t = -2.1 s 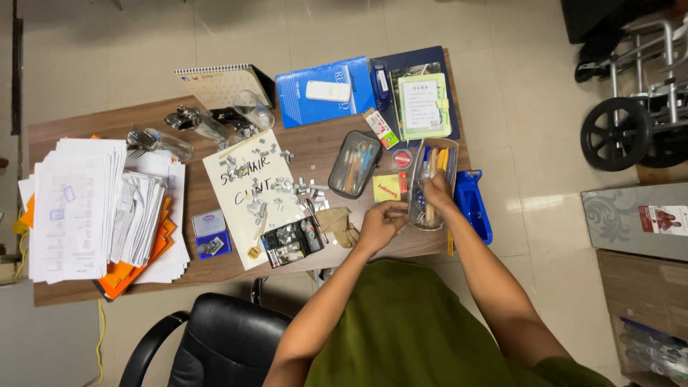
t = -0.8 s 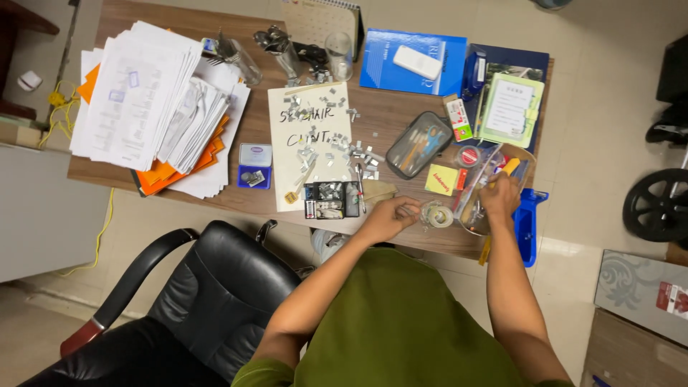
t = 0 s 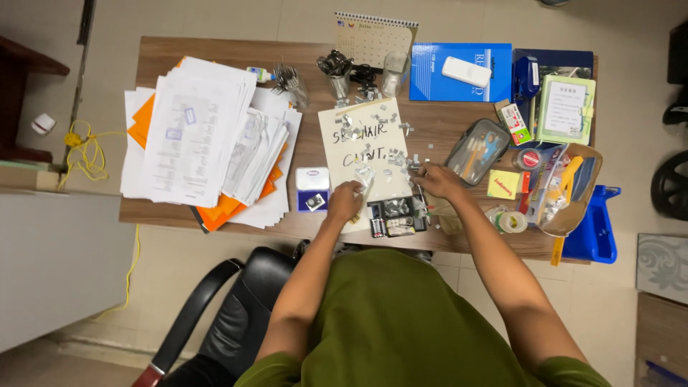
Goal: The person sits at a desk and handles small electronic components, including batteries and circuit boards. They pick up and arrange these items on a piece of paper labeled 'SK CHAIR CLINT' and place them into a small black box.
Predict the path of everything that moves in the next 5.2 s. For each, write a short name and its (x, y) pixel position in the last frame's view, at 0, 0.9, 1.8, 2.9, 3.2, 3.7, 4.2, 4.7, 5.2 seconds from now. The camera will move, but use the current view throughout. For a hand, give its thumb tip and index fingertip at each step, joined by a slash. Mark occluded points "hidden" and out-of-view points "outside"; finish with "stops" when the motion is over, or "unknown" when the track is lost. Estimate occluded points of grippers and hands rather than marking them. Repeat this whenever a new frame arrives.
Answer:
handful of silver staple strips: hidden (382, 160) (384, 161) (372, 159) (372, 163) (372, 168) (378, 163) (372, 166) (362, 174)
left hand: (359, 196)/(360, 187) (371, 173)/(377, 158) (383, 180)/(379, 154) (374, 163)/(375, 154) (371, 150)/(372, 147) (366, 150)/(364, 160) (378, 149)/(383, 151) (371, 154)/(374, 157) (360, 161)/(367, 162)
right hand: (413, 181)/(422, 176) (387, 173)/(380, 153) (384, 165)/(383, 152) (384, 169)/(380, 161) (386, 170)/(384, 161) (387, 163)/(391, 161) (373, 160)/(377, 154) (369, 170)/(369, 157) (365, 171)/(361, 166)

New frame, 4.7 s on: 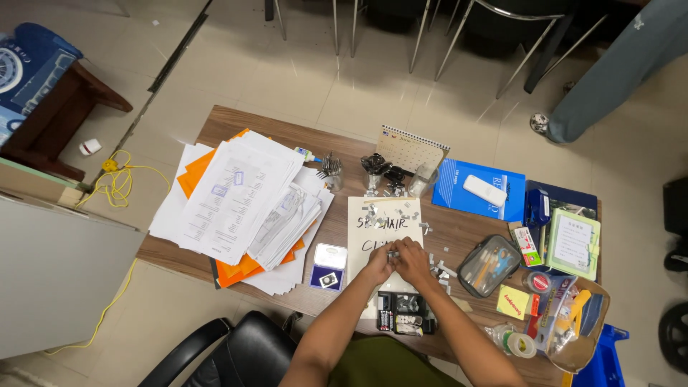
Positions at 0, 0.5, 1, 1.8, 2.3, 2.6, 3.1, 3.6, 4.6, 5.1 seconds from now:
handful of silver staple strips: (393, 255) (384, 261) (382, 266) (393, 276) (390, 282) (390, 283) (388, 281) (389, 274) (396, 297) (396, 296)
left hand: (393, 243)/(396, 246) (383, 248)/(389, 250) (382, 250)/(388, 257) (393, 263)/(396, 273) (394, 274)/(400, 273) (396, 274)/(401, 274) (394, 274)/(399, 273) (393, 266)/(402, 268) (403, 287)/(411, 290) (403, 288)/(409, 293)
right hand: (392, 259)/(394, 247) (388, 259)/(386, 254) (378, 268)/(381, 263) (393, 273)/(396, 268) (427, 286)/(428, 280) (429, 299)/(429, 294) (428, 298)/(430, 295) (420, 303)/(417, 295) (402, 298)/(406, 292) (406, 296)/(411, 294)

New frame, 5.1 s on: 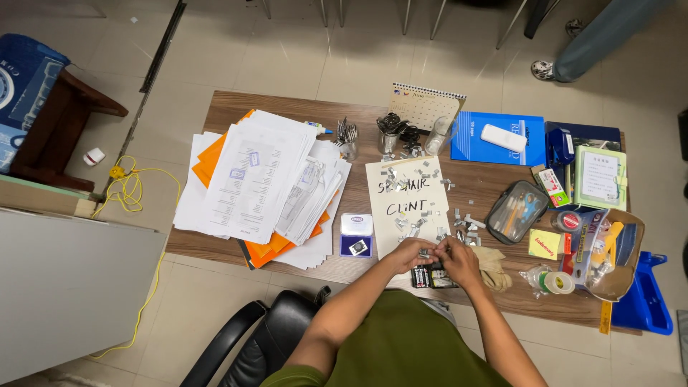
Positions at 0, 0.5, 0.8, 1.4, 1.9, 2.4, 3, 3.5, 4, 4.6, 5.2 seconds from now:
handful of silver staple strips: (426, 253) (424, 250) (425, 250) (428, 253) (431, 253) (427, 253) (431, 257) (432, 253) (446, 258) (450, 257) (451, 252)
left hand: (431, 245)/(438, 249) (432, 242)/(436, 245) (431, 241)/(437, 244) (438, 246)/(444, 246) (439, 244)/(444, 246) (434, 244)/(440, 246) (434, 248)/(438, 248) (443, 258)/(443, 253) (441, 256)/(445, 255) (444, 260)/(440, 260) (448, 257)/(449, 257)
right hand: (437, 250)/(441, 248) (450, 262)/(451, 258) (449, 262)/(449, 256) (435, 251)/(437, 240) (439, 250)/(441, 242) (438, 252)/(441, 249) (441, 254)/(443, 252) (457, 263)/(457, 260) (455, 264)/(457, 259) (456, 261)/(457, 254) (458, 257)/(457, 246)

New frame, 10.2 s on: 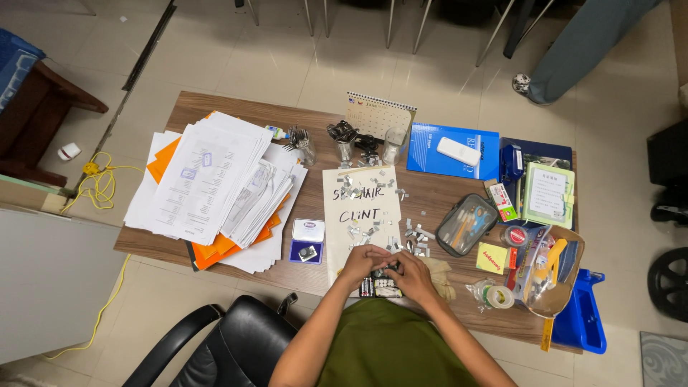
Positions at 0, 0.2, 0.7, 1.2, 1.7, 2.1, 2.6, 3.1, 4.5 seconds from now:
handful of silver staple strips: hidden hidden hidden hidden hidden hidden (350, 189) (350, 193) (347, 223)
left hand: (381, 259)/(386, 254) (383, 256)/(387, 253) (389, 262)/(392, 259) (386, 264)/(385, 261) (389, 267)/(385, 266) (363, 241)/(361, 239) (349, 198)/(347, 181) (349, 199)/(354, 194) (346, 213)/(348, 217)
right hand: (386, 273)/(390, 263) (385, 271)/(389, 258) (392, 264)/(396, 260) (400, 271)/(401, 264) (392, 270)/(398, 268) (393, 266)/(396, 262) (398, 218)/(400, 214) (373, 197)/(374, 174) (379, 223)/(375, 217)

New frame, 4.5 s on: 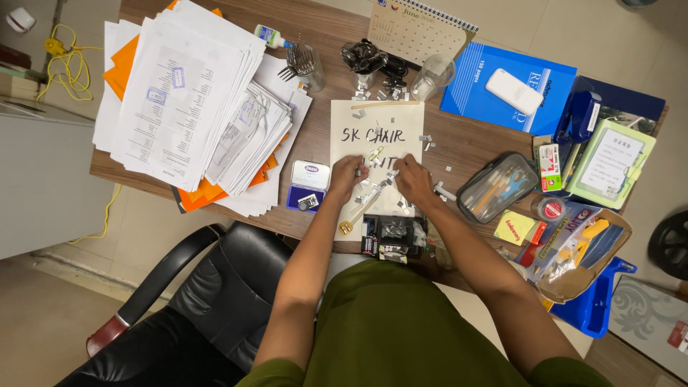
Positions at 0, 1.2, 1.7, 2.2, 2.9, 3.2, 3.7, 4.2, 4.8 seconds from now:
handful of silver staple strips: (361, 170) (372, 178) (383, 184) (386, 193) (389, 210) (391, 220) (368, 217) (388, 235) (390, 233)
left hand: (361, 158)/(363, 162) (370, 164)/(376, 163) (382, 162)/(390, 162) (387, 172)/(394, 174) (389, 191)/(396, 193) (393, 198)/(396, 200) (370, 203)/(373, 205) (391, 217)/(399, 215) (396, 215)/(401, 215)
right hand: (399, 175)/(396, 168) (390, 175)/(392, 166) (395, 191)/(388, 183) (394, 200)/(394, 190) (399, 217)/(403, 215) (404, 226)/(406, 223) (417, 238)/(417, 238) (395, 250)/(403, 236) (400, 242)/(404, 235)

